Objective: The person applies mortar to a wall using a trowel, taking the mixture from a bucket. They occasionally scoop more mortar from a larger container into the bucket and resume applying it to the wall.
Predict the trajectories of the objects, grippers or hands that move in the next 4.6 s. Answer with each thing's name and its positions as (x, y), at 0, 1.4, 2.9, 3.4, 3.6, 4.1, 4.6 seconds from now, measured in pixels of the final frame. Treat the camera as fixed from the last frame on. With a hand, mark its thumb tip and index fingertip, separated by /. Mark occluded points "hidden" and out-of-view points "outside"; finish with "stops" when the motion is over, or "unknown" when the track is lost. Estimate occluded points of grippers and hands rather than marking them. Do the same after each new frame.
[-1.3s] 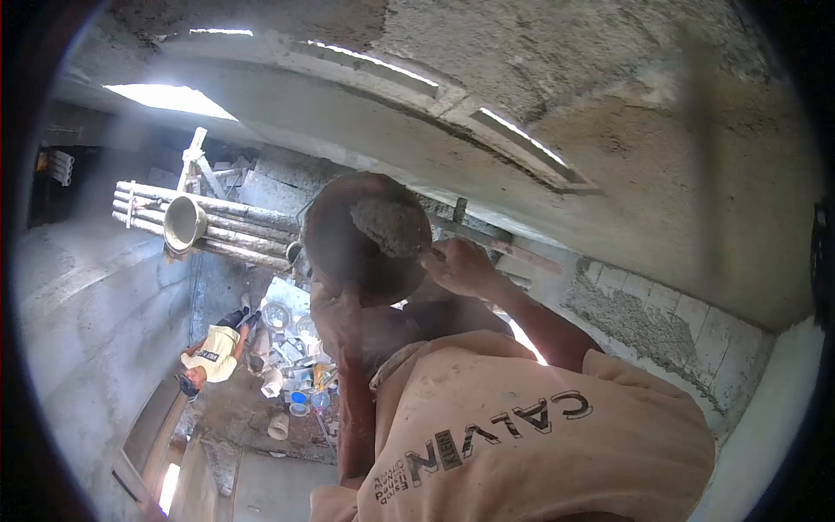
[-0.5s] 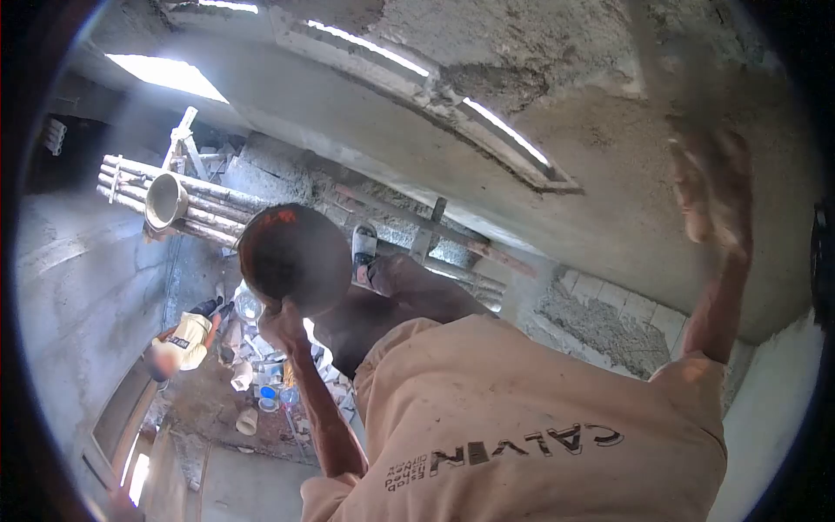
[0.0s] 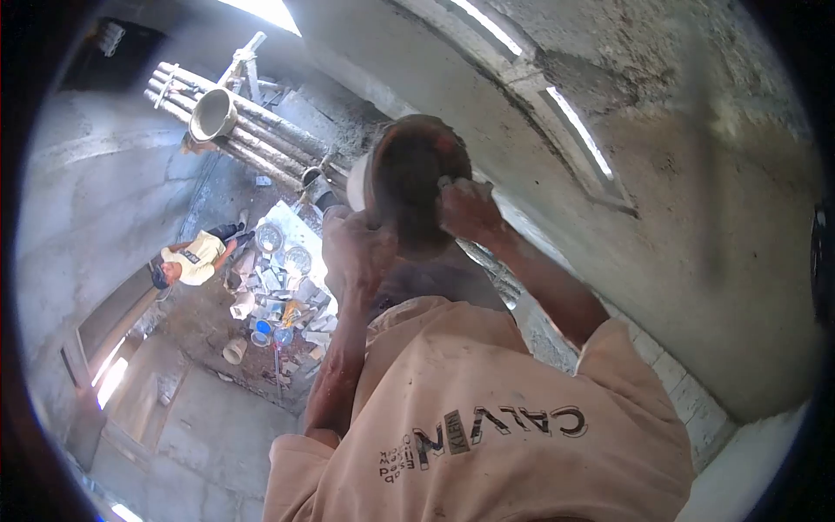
mortar-stained orange bucket: (412, 185) (387, 195) (384, 190) (416, 175) (416, 172) (381, 181) (361, 197)
steel trowel with wooden handle: (440, 183) (433, 205) (396, 183) (436, 215) (427, 213) (475, 182) (788, 163)
left hand: (381, 221)/(373, 222) (358, 230)/(353, 234) (351, 221)/(344, 228) (379, 206)/(371, 213) (377, 203)/(371, 209) (348, 215)/(345, 218) (335, 225)/(332, 231)
right hand: (452, 205)/(458, 197) (450, 219)/(458, 198) (420, 211)/(416, 190) (440, 233)/(446, 223) (435, 230)/(442, 232) (513, 236)/(528, 217) (770, 191)/(753, 176)

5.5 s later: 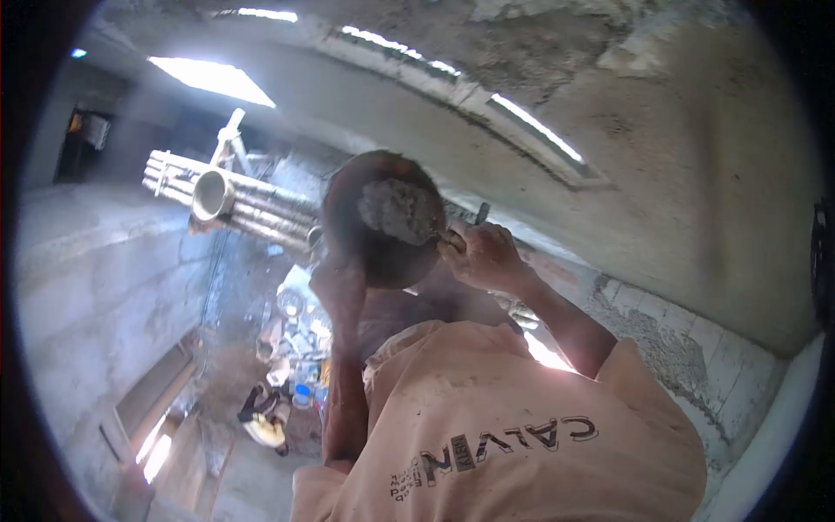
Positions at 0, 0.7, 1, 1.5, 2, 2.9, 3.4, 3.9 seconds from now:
mortar-stained orange bucket: (382, 219) (347, 250) (375, 230) (417, 209) (423, 202) (352, 242) (382, 226) (421, 195)
steel trowel with wooden handle: (417, 222) (738, 37) (447, 202) (430, 230) (433, 232) (644, 110) (465, 206) (436, 225)
left hand: (355, 255)/(348, 256) (329, 283)/(328, 287) (352, 261)/(347, 265) (385, 240)/(379, 249) (389, 238)/(384, 239) (329, 275)/(326, 281) (362, 250)/(355, 255) (389, 229)/(386, 237)
right hand: (448, 247)/(459, 233) (732, 72)/(714, 54) (485, 219)/(480, 194) (451, 257)/(448, 237) (450, 255)/(457, 249) (721, 163)/(706, 148) (505, 222)/(505, 212) (444, 234)/(449, 228)

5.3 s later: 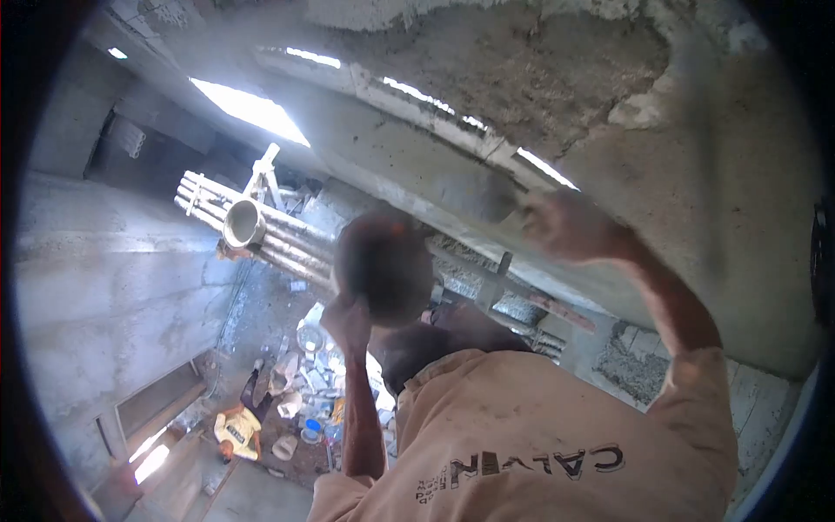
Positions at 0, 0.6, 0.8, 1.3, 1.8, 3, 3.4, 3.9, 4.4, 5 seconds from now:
mortar-stained orange bucket: (382, 268) (417, 250) (414, 246) (363, 246) (288, 330) (401, 223) (361, 237) (299, 329) (295, 347) (374, 283)
steel trowel with wooden handle: (496, 198) (430, 264) (429, 283) (400, 252) (299, 215) (414, 260) (396, 240) (245, 278) (495, 281) (477, 287)
left hand: (359, 297)/(356, 298) (392, 252)/(391, 222) (384, 257)/(380, 224) (329, 260)/(318, 248) (270, 349)/(262, 350) (355, 240)/(349, 231) (323, 267)/(318, 255) (280, 356)/(282, 353) (275, 372)/(279, 377) (345, 293)/(335, 290)
right hand: (534, 220)/(535, 212) (448, 296)/(441, 272) (441, 291)/(446, 281) (423, 267)/(438, 256) (354, 179)/(366, 181) (423, 269)/(431, 261) (419, 258)/(434, 252) (285, 227)/(295, 218) (507, 298)/(509, 305) (485, 314)/(487, 312)

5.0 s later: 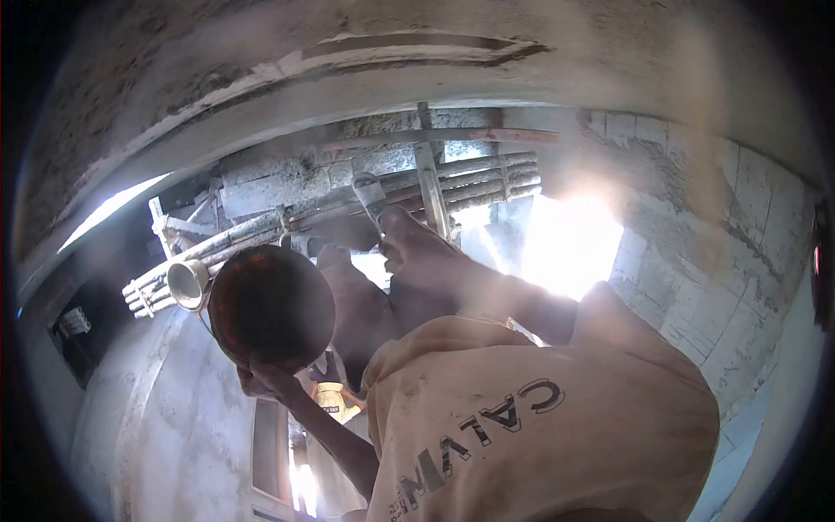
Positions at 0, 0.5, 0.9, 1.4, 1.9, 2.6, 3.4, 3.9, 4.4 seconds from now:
mortar-stained orange bucket: (271, 309) (256, 276) (220, 296) (218, 325) (196, 356) (200, 344) (265, 393) (231, 339) (264, 366)
steel trowel with wooden handle: (361, 236) (301, 285) (249, 283) (248, 302) (233, 306) (230, 326) hidden (377, 200) (446, 201)
left hand: (255, 350)/(250, 345) (231, 312)/(219, 303) (203, 341)/(190, 324) (209, 355)/(208, 358) (206, 387)/(207, 392) (215, 383)/(209, 373) (278, 421)/(276, 415) (239, 384)/(235, 376) (269, 405)/(266, 399)
right hand: (387, 263)/(392, 251) (330, 296)/(308, 282) (276, 283)/(252, 268) (278, 308)/(262, 297) (241, 318)/(249, 301) (250, 340)/(258, 302) unknown

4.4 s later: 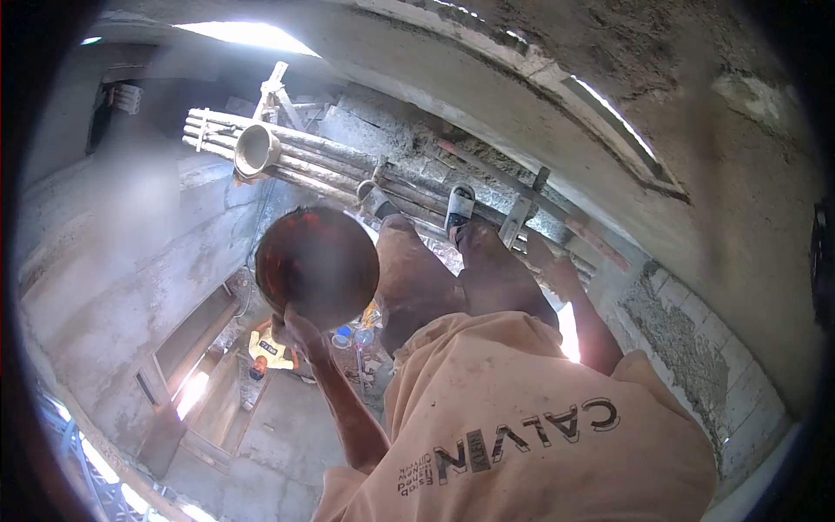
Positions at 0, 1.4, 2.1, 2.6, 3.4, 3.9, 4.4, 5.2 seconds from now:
mortar-stained orange bucket: (317, 268) (269, 306) (258, 248) (264, 200) (239, 203) (247, 143) (273, 117) (284, 120)
steel trowel with wooden handle: (540, 254) (508, 262) (382, 114) (246, 138) (223, 185) (286, 145) (276, 130) (318, 131)
left hand: (293, 304)/(291, 297) (276, 334)/(280, 335) (254, 270)/(256, 273) (266, 215)/(268, 217) (241, 220)/(246, 224) (240, 173)/(244, 171) (256, 152)/(262, 144) (245, 163)/(252, 166)
right hand: (536, 268)/(541, 272) (519, 273)/(522, 281) (387, 128)/(398, 124) (249, 135)/(251, 134) (232, 175)/(231, 175) (288, 144)/(292, 142) (285, 130)/(289, 126) (336, 140)/(329, 127)

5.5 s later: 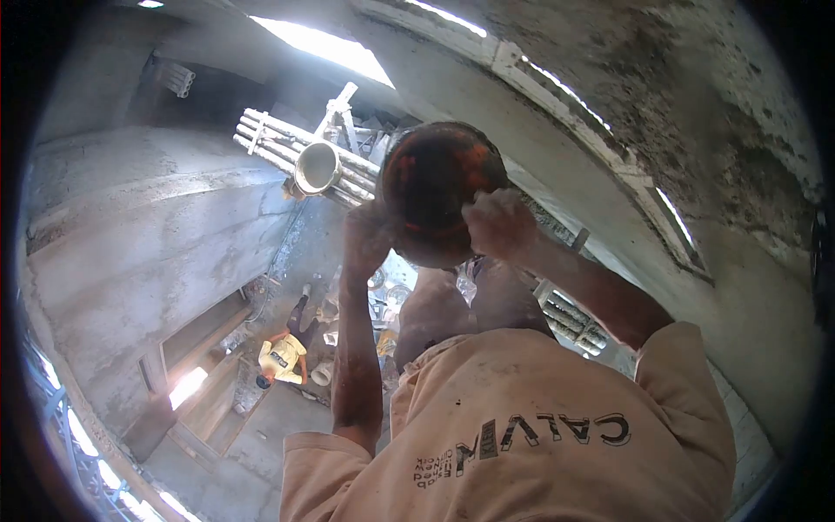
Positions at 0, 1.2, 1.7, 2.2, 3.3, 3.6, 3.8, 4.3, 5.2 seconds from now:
mortar-stained orange bucket: (441, 194) (452, 226) (506, 227) (502, 221) (434, 221) (457, 219) (460, 220) (463, 217) (347, 283)
steel trowel with wooden handle: (462, 205) (476, 210) (532, 187) (520, 196) (483, 194) (496, 218) (471, 245) (481, 235) (254, 228)
left hand: (400, 219)/(401, 220) (429, 259)/(425, 266) (483, 267)/(478, 273) (479, 261)/(475, 263) (427, 254)/(420, 246) (429, 265)/(429, 255) (433, 269)/(429, 259) (442, 269)/(439, 258) (355, 320)/(353, 313)
right hand: (478, 217)/(477, 212) (489, 233)/(493, 223) (540, 245)/(543, 229) (534, 237)/(536, 224) (497, 198)/(488, 165) (491, 225)/(494, 215) (481, 248)/(484, 240) (503, 256)/(514, 259) (296, 241)/(322, 191)

